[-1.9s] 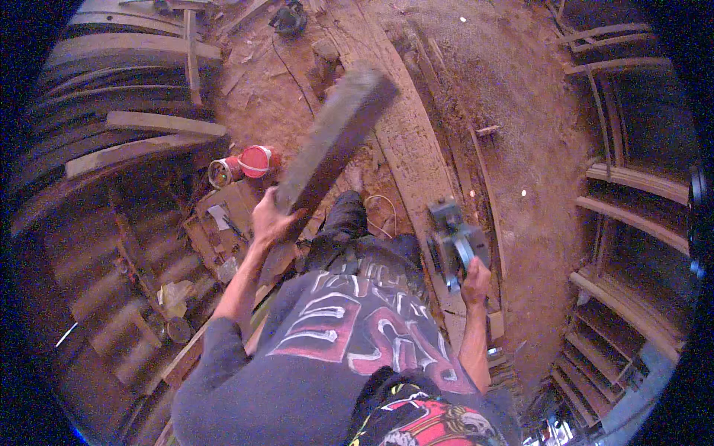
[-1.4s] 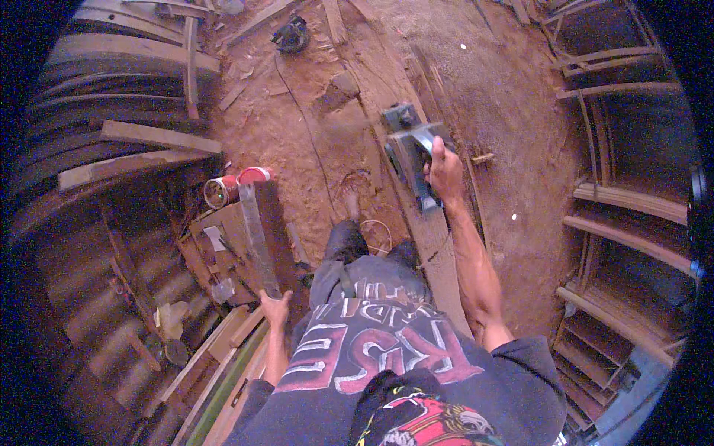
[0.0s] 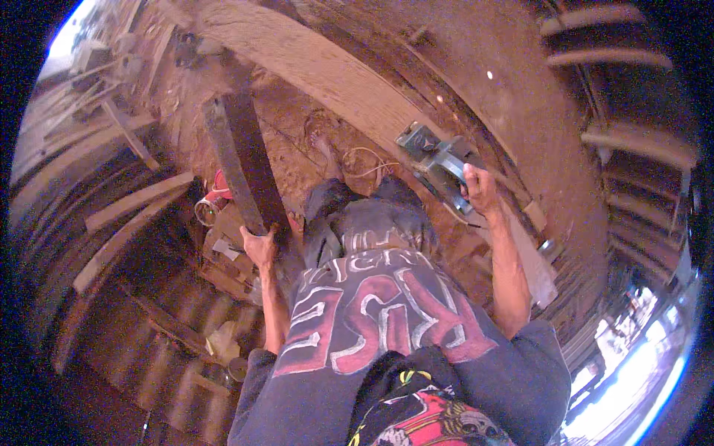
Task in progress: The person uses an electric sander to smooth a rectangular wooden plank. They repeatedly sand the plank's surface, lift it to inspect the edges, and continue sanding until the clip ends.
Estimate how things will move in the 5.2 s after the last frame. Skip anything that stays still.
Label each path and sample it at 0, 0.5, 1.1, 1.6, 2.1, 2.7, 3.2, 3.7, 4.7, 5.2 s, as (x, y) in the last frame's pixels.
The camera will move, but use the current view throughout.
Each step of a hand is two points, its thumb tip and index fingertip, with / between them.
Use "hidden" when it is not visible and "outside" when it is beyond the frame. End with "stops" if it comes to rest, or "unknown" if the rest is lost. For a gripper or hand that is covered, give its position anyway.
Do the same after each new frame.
rectangular dark wooden plank: (248, 173) (313, 125) (295, 87) (300, 85) (273, 79) (253, 68) (253, 68) (258, 66) (177, 98) (146, 100)
handheld electric sander (planer): (444, 169) (477, 202) (477, 203) (472, 202) (457, 200) (443, 212) (354, 340) stops
left hand: (273, 222)/(243, 223) (264, 180)/(247, 161) (257, 97)/(276, 61) (282, 85)/(304, 50) (267, 69)/(287, 50) (271, 130)/(241, 112) (324, 150)/(312, 135) (329, 123)/(317, 118) (116, 242)/(150, 189) (73, 273)/(77, 270)
right hand: (464, 164)/(462, 182) (488, 201)/(484, 212) (490, 204)/(485, 216) (484, 206)/(483, 219) (483, 194)/(483, 207) (477, 195)/(474, 208) (412, 138)/(425, 110) (343, 153)/(346, 93) (272, 148)/(269, 91) (175, 168)/(163, 100)

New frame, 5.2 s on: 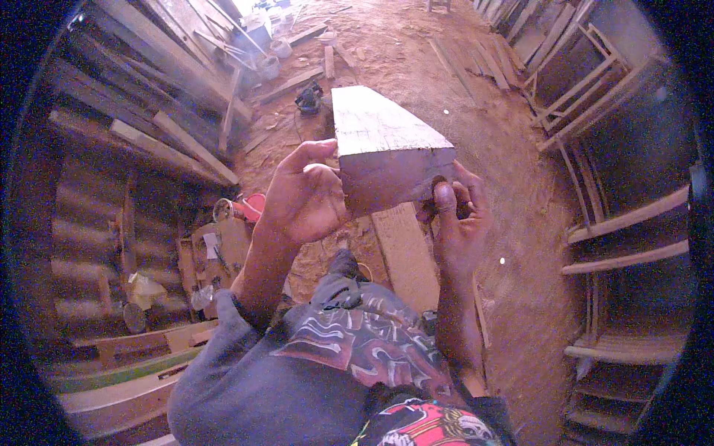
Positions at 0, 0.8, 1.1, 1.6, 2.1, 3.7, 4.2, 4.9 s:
rectangular dark wooden plank: (385, 139) (378, 139) (378, 139) (384, 156) (381, 175) (398, 202) stops
left hand: (319, 138)/(366, 147) (310, 133)/(367, 136) (311, 127)/(370, 133) (324, 160)/(381, 166) (393, 249)/(373, 242) (391, 192)/(366, 189) (387, 187)/(365, 185) (373, 198)/(360, 190)
right hand: (438, 183)/(445, 161) (430, 178)/(439, 156) (433, 173)/(439, 151) (459, 205)/(421, 175) (429, 212)/(374, 214) (406, 287)/(427, 252) (408, 297)/(431, 261) (416, 281)/(442, 254)

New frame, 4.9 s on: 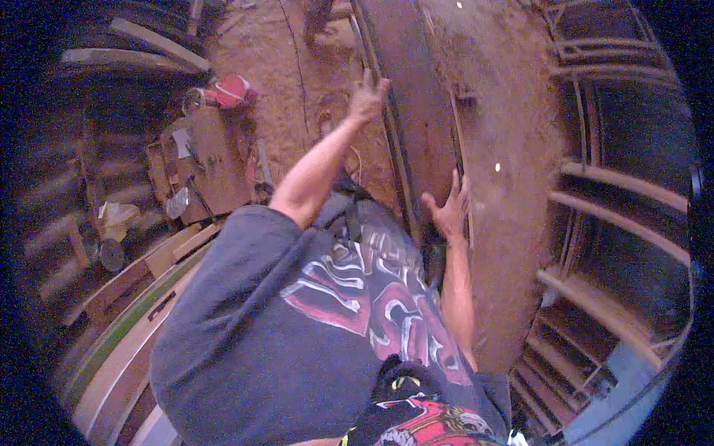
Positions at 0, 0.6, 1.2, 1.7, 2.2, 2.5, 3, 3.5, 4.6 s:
rectangular dark wooden plank: (417, 106) (420, 113) (416, 93) (420, 102) (416, 96) (416, 92) (409, 88) (417, 96) (378, 74)
left hand: (382, 87)/(365, 75) (264, 219)/(252, 226) (301, 164)/(285, 159) (303, 235)/(298, 238) (311, 209)/(305, 210) (308, 206)/(300, 206) (310, 199)/(302, 198) (305, 205)/(297, 206) (341, 127)/(349, 131)
right hand: (423, 196)/(457, 171) (442, 184)/(466, 170) (444, 176)/(468, 165) (449, 168)/(463, 155) (449, 161)/(453, 151) (450, 161)/(455, 153) (405, 162)/(443, 130) (424, 164)/(455, 144) (397, 180)/(395, 167)

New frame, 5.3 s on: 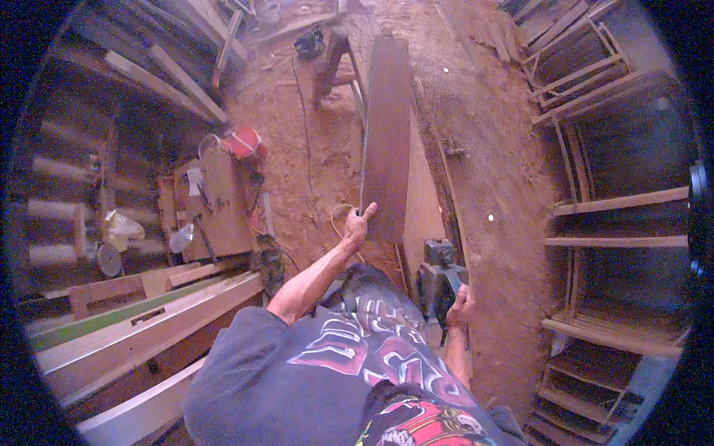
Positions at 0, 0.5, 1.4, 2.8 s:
rectangular dark wooden plank: (386, 139) (355, 142) (408, 83) (402, 102)
handheld electric sander (planer): (442, 281) (438, 268) (442, 257) (439, 246)
left hand: (375, 204)/(365, 209) (342, 209)/(340, 216) (352, 60)/(389, 65) (377, 103)/(401, 108)
right hand: (462, 287)/(458, 285) (457, 266)/(450, 272) (452, 251)/(448, 256) (453, 246)/(448, 253)

